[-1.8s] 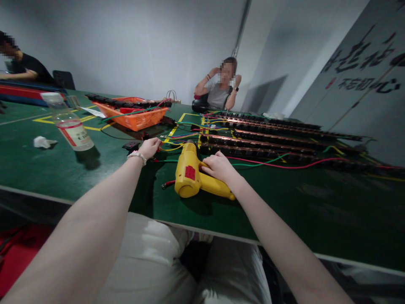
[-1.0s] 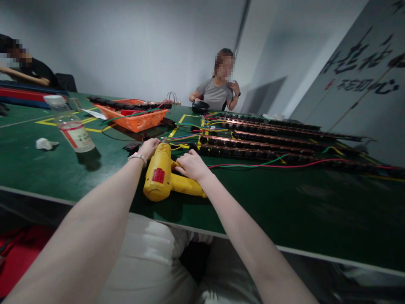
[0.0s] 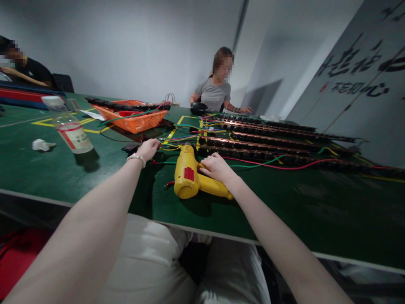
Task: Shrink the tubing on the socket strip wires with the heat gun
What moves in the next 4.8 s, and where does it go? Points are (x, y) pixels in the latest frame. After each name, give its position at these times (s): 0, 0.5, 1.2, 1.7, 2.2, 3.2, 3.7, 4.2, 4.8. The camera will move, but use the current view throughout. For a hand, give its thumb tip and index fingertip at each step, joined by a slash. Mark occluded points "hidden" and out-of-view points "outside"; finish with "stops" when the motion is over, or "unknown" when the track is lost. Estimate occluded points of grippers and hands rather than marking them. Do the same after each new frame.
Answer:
yellow heat gun: (192, 176) (184, 177) (165, 177) (180, 177) (191, 176) (167, 177) (179, 177) (192, 175) (170, 177)
right hand: (198, 168)/(203, 169) (191, 170)/(196, 169) (174, 169)/(179, 168) (188, 169)/(192, 168) (198, 168)/(202, 168) (176, 169)/(181, 167) (188, 169)/(192, 169) (198, 168)/(202, 168) (179, 169)/(184, 168)

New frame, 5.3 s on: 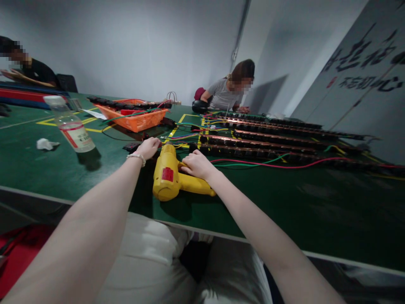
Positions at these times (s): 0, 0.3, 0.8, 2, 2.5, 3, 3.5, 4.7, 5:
yellow heat gun: (171, 176) (184, 174) (192, 175) (192, 175) (192, 175) (177, 172) (164, 173) (188, 172) (187, 171)
left hand: (160, 141)/(160, 147) (161, 142)/(162, 148) (165, 145)/(164, 149) (168, 153)/(168, 151) (168, 144)/(166, 144) (166, 139)/(165, 139) stops
right hand: (180, 168)/(186, 167) (192, 168)/(197, 167) (199, 167)/(204, 169) (200, 168)/(204, 168) (200, 167)/(204, 168) (186, 164)/(190, 163) (174, 165)/(179, 163) (196, 164)/(199, 166) (195, 165)/(198, 165)

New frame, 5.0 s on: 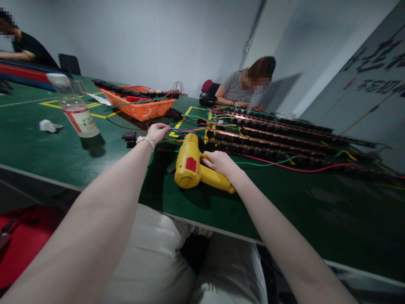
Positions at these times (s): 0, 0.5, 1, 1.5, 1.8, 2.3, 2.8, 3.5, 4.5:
yellow heat gun: (192, 165) (181, 165) (171, 166) (179, 166) (190, 167) (192, 168) (193, 168) (193, 168) (183, 165)
black and copper socket strip with colored wires: (267, 142) (267, 142) (268, 143) (272, 144) (274, 144) (271, 143) (271, 144) (275, 145) (267, 143)
left hand: (170, 129)/(171, 129) (168, 132)/(169, 133) (168, 131)/(168, 133) (170, 132)/(168, 134) (169, 132)/(167, 133) (169, 131)/(169, 133) (168, 133)/(168, 134) stops
right hand: (201, 159)/(204, 160) (191, 158)/(194, 158) (182, 159)/(185, 158) (189, 160)/(192, 160) (199, 161)/(201, 161) (200, 162)/(202, 160) (210, 148)/(205, 133) (195, 166)/(199, 136) (188, 184)/(184, 144)

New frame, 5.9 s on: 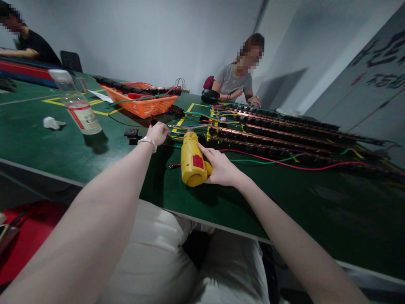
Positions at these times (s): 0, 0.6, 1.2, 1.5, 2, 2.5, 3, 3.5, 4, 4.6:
yellow heat gun: (194, 161) (176, 161) (178, 161) (191, 161) (196, 162) (173, 162) (177, 162) (194, 163) (187, 163) (180, 173)
black and copper socket strip with colored wires: (268, 139) (270, 140) (273, 140) (275, 140) (272, 139) (273, 140) (274, 140) (274, 139) (274, 139) (288, 145)
right hand: (200, 180)/(197, 142) (183, 180)/(178, 140) (187, 180)/(180, 143) (196, 180)/(194, 144) (200, 181)/(198, 144) (182, 180)/(177, 142) (185, 181)/(180, 144) (199, 182)/(197, 145) (193, 182)/(191, 144) (186, 193)/(183, 154)

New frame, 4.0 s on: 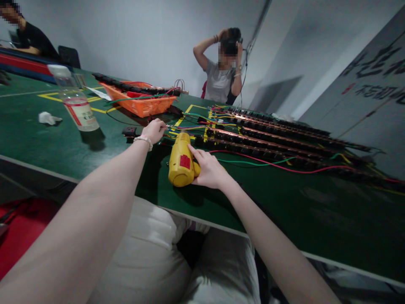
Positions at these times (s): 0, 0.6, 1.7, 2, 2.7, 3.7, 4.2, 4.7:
yellow heat gun: (184, 162) (176, 172) (194, 199) (193, 198) (193, 190) (191, 197) stops
black and copper socket strip with colored wires: (267, 142) (279, 148) (279, 148) (279, 148) (278, 145) (328, 118) hidden hidden
left hand: (166, 129)/(168, 130) (165, 134)/(165, 135) (199, 151)/(211, 143) (201, 145)/(208, 136) (221, 136)/(217, 134) (311, 86)/(304, 61) unknown
right hand: (189, 181)/(188, 144) (182, 192)/(180, 153) (204, 217)/(193, 175) (205, 216)/(193, 174) (202, 218)/(193, 179) (200, 215)/(193, 174) stops

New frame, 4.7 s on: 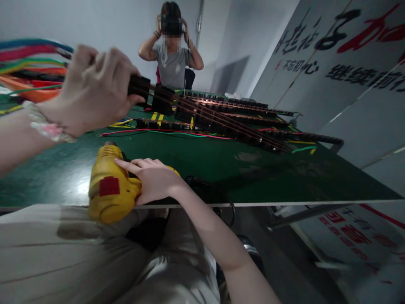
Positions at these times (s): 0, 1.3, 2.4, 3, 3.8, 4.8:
yellow heat gun: (114, 185) (118, 186) (171, 161) (150, 161) (99, 172) (112, 166)
black and copper socket strip with colored wires: hidden (211, 135) (189, 135) (179, 131) (173, 130) (177, 128)
right hand: (131, 200)/(115, 160) (131, 204)/(120, 160) (177, 181)/(172, 144) (158, 181)/(151, 140) (114, 192)/(100, 148) (126, 185)/(114, 145)

